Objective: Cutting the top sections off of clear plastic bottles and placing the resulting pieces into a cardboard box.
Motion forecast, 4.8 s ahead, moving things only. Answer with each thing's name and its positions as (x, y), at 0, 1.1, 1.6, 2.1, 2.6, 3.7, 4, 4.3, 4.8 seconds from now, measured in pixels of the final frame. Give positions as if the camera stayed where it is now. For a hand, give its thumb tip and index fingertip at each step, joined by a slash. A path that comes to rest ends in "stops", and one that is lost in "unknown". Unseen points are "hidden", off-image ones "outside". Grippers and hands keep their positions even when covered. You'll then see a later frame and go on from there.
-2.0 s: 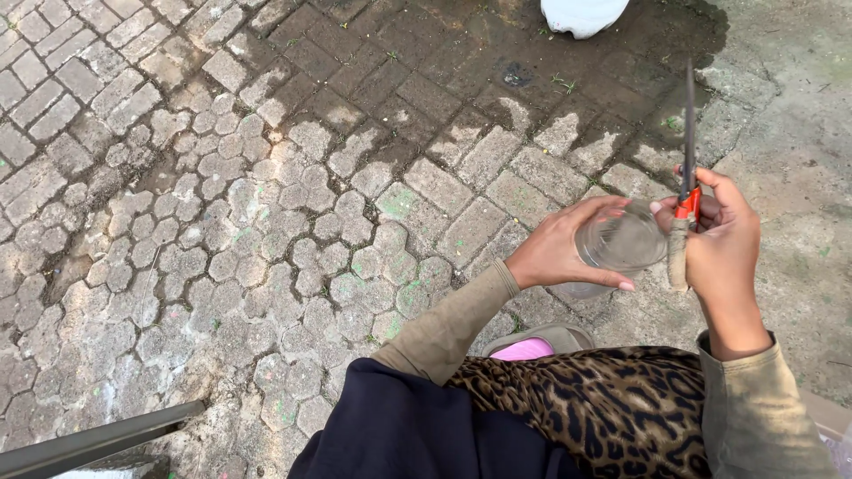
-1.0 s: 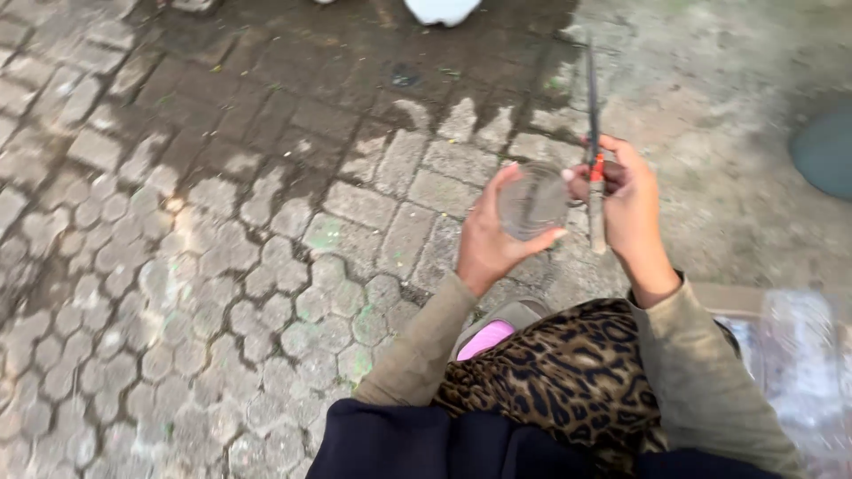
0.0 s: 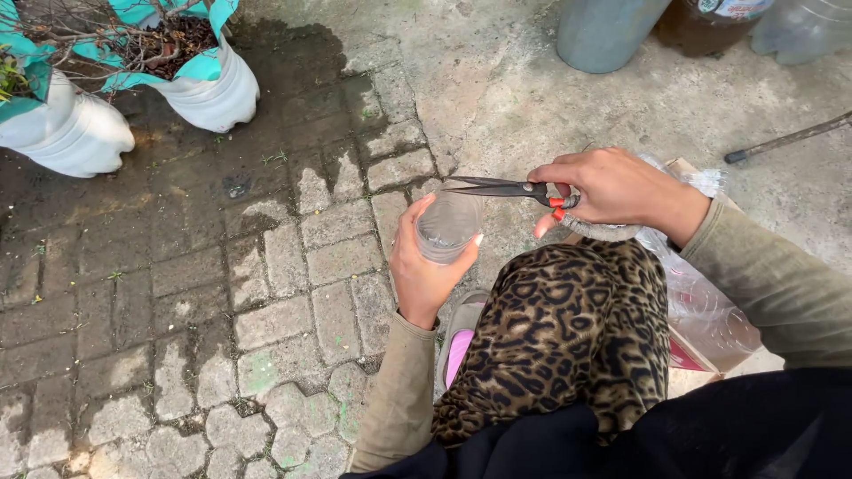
scissors with red handles: (538, 193) (542, 200) (542, 206) (544, 190) (535, 210) (466, 174) (428, 208) (452, 195) (485, 163)
clear cut bottle section: (446, 224) (450, 243) (453, 246) (454, 241) (457, 250) (431, 249) (418, 252) (425, 240) (405, 216)
left hand: (476, 237)/(427, 196) (476, 257)/(433, 209) (479, 265)/(437, 214) (477, 268)/(442, 213) (477, 273)/(445, 214) (452, 258)/(425, 220) (444, 243)/(414, 213) (446, 257)/(413, 209) (435, 228)/(380, 204)
right hand: (540, 228)/(532, 181) (556, 234)/(537, 187) (573, 223)/(539, 191) (554, 237)/(541, 186) (549, 243)/(533, 198) (440, 189)/(450, 165) (429, 235)/(422, 205) (439, 226)/(435, 195) (463, 179)/(469, 155)

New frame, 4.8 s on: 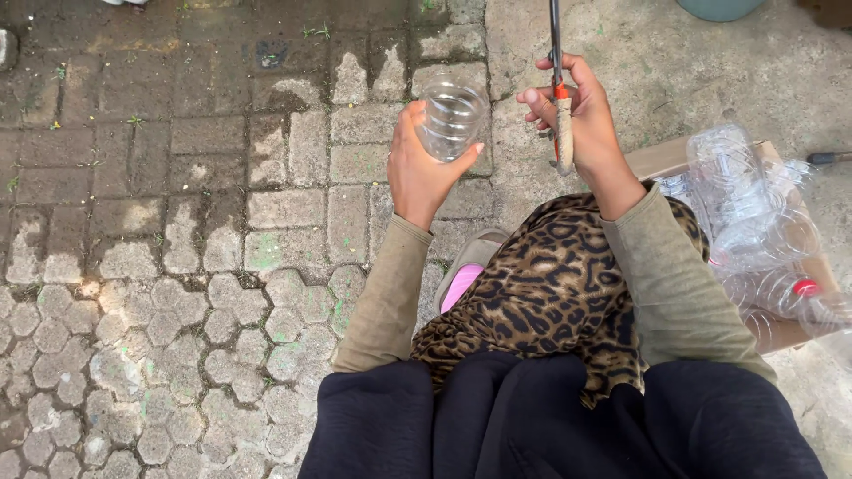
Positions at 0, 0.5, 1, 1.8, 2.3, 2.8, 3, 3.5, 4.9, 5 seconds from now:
scissors with red handles: (559, 80) (528, 92) (535, 105) (569, 124) (574, 130) (572, 133) (571, 117) (559, 111) (798, 154) outside
clear cut bottle section: (450, 126) (440, 121) (445, 120) (467, 149) (470, 155) (470, 155) (467, 153) (450, 153) (539, 80) (647, 57)
left hand: (481, 148)/(425, 106) (473, 139)/(412, 102) (473, 153)/(414, 104) (487, 183)/(441, 115) (488, 191)/(447, 121) (488, 193)/(447, 123) (487, 192)/(444, 121) (473, 179)/(437, 120) (548, 134)/(515, 37) (631, 115)/(611, 1)
right hand: (528, 96)/(542, 66) (513, 105)/(512, 92) (523, 137)/(534, 99) (580, 152)/(569, 110) (600, 152)/(574, 116) (585, 163)/(574, 119) (577, 146)/(573, 109) (549, 152)/(560, 102) (815, 115)/(812, 121) outside

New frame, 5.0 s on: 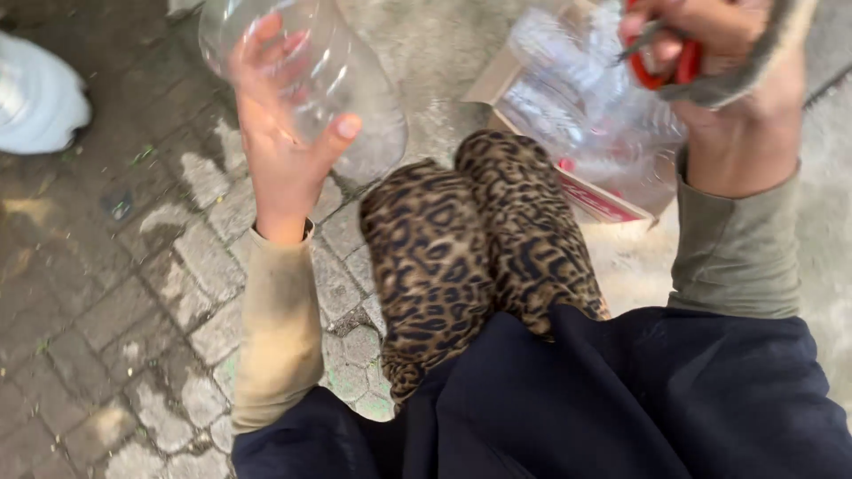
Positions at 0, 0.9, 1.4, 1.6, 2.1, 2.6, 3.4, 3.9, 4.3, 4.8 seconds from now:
scissors with red handles: (672, 51) (804, 143) (822, 149) (836, 165) outside outside outside outside outside outside
clear cut bottle section: (309, 77) (749, 4) (735, 45) (720, 51) (705, 42) (690, 62) (685, 18) outside stops
clear bottle top with red cap: (736, 121) (736, 121) (736, 121) (747, 134) (776, 144) (787, 150) (726, 25) outside outside outside
left hand: (362, 116)/(266, 28) (791, 7)/outside (725, 82)/(721, 11) (716, 87)/(705, 19) (719, 71)/(682, 14) (702, 47)/(671, 30) outside outside outside outside
right hand: (691, 1)/(679, 25) (768, 165)/(849, 136) (781, 165)/outside (792, 161)/outside (814, 172)/outside (830, 177)/outside (801, 62)/(833, 41) outside outside (451, 17)/outside

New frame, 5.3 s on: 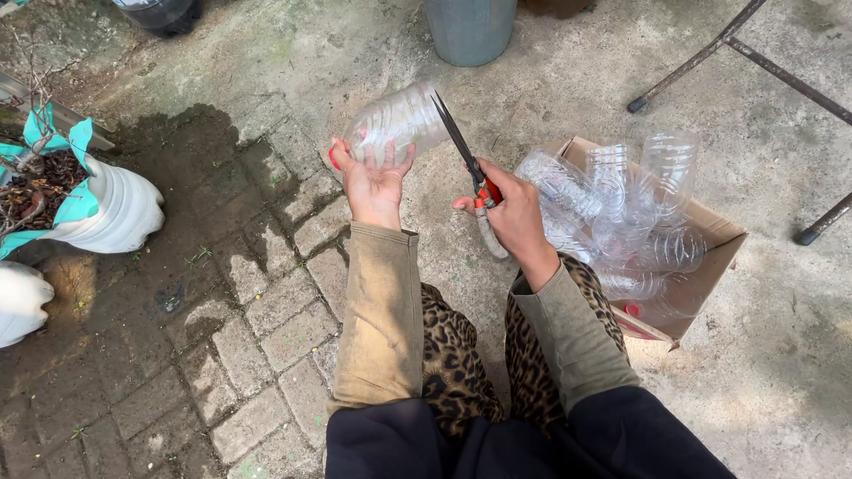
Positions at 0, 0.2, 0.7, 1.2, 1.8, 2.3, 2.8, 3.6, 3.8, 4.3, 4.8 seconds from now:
scissors with red handles: (475, 173) (475, 171) (499, 165) (500, 69) (504, 111) (491, 175) (491, 171) (494, 166) (494, 164) (496, 159) (526, 146)
clear bottle top with red cap: (393, 128) (393, 126) (397, 115) (428, 114) (415, 114) (410, 111) (413, 115) (415, 116) (413, 116) (415, 114) (423, 113)
left hand: (333, 139)/(347, 136) (332, 138)/(345, 136) (335, 143)/(355, 135) (365, 137)/(392, 125) (337, 137)/(360, 119) (333, 137)/(356, 118) (344, 141)/(363, 129) (348, 149)/(369, 137) (349, 149)/(370, 137) (347, 150)/(367, 142) (361, 143)/(386, 136)
right hand: (450, 206)/(476, 164) (449, 207)/(475, 163) (475, 174)/(481, 154) (466, 83)/(479, 61) (471, 123)/(488, 107) (462, 200)/(489, 163) (457, 210)/(495, 157) (461, 210)/(497, 154) (463, 208)/(499, 152) (465, 205)/(502, 148) (491, 154)/(506, 152)

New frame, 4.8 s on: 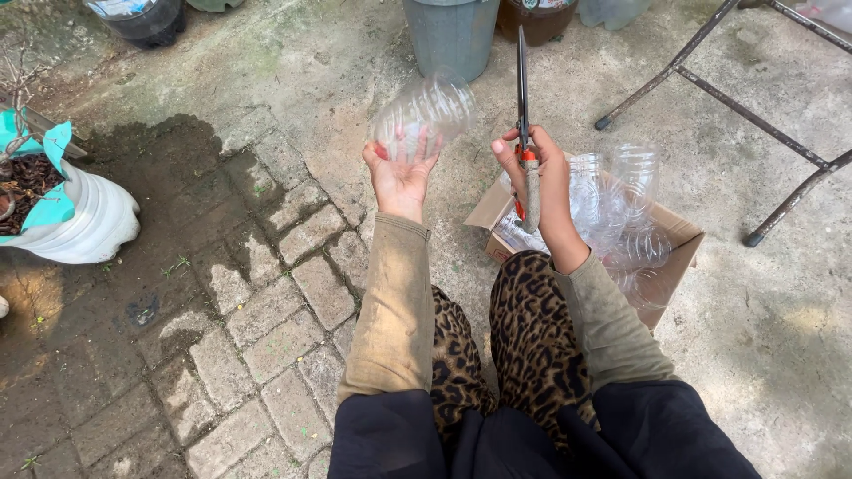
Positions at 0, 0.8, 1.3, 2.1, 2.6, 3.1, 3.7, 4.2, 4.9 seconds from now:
scissors with red handles: (524, 138) (502, 156) (504, 161) (518, 147) (487, 168) (460, 195) (484, 191) (492, 183) (467, 192)
clear bottle top with red cap: (421, 120) (395, 111) (409, 116) (435, 141) (421, 142) (371, 129) (404, 144) (425, 152) (388, 148)
left hand: (365, 142)/(387, 138) (375, 141)/(391, 121) (350, 144)/(376, 134) (384, 124)/(385, 130) (438, 138)/(418, 143) (399, 123)/(376, 133) (425, 138)/(395, 150) (438, 149)/(393, 165) (330, 138)/(347, 138)
right hand: (494, 144)/(506, 145) (481, 174)/(500, 155) (484, 174)/(489, 166) (490, 156)/(515, 131) (457, 185)/(479, 156) (460, 200)/(446, 190) (449, 202)/(475, 175) (464, 188)/(488, 168) (452, 200)/(461, 184)

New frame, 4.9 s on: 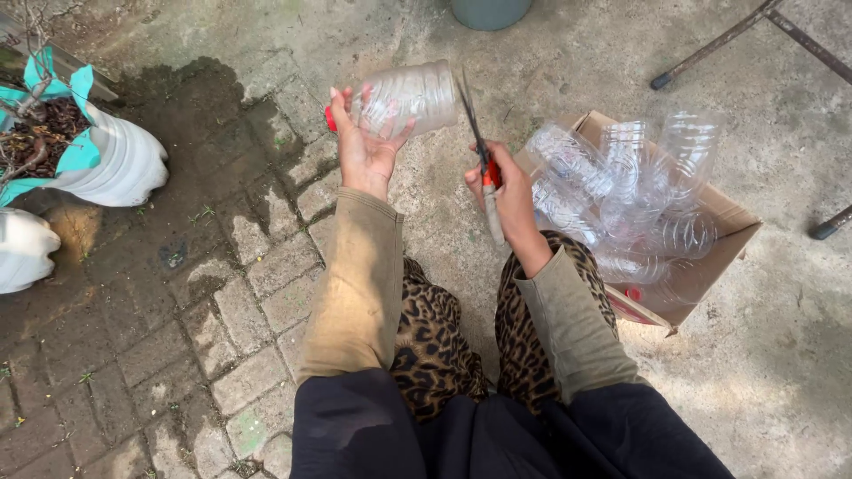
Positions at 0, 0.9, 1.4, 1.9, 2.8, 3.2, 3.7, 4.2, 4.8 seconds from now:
scissors with red handles: (482, 156) (474, 152) (474, 149) (478, 154) (479, 156) (476, 154) (544, 132) (563, 53) (591, 2)
clear bottle top with red cap: (398, 102) (401, 106) (401, 104) (402, 106) (402, 105) (398, 103) (420, 112) (482, 101) (494, 43)
left hand: (334, 91)/(354, 90) (339, 101)/(359, 100) (338, 102)/(356, 99) (339, 97)/(357, 96) (337, 98)/(357, 95) (333, 99)/(353, 93) (352, 104)/(381, 97) (429, 112)/(455, 103) (422, 83)/(444, 101)
right hand: (464, 165)/(476, 146) (444, 174)/(472, 147) (446, 173)/(478, 141) (453, 174)/(474, 153) (451, 172)/(472, 156) (448, 175)/(471, 156) (495, 142)/(527, 109) (525, 67)/(550, 19) (561, 18)/outside

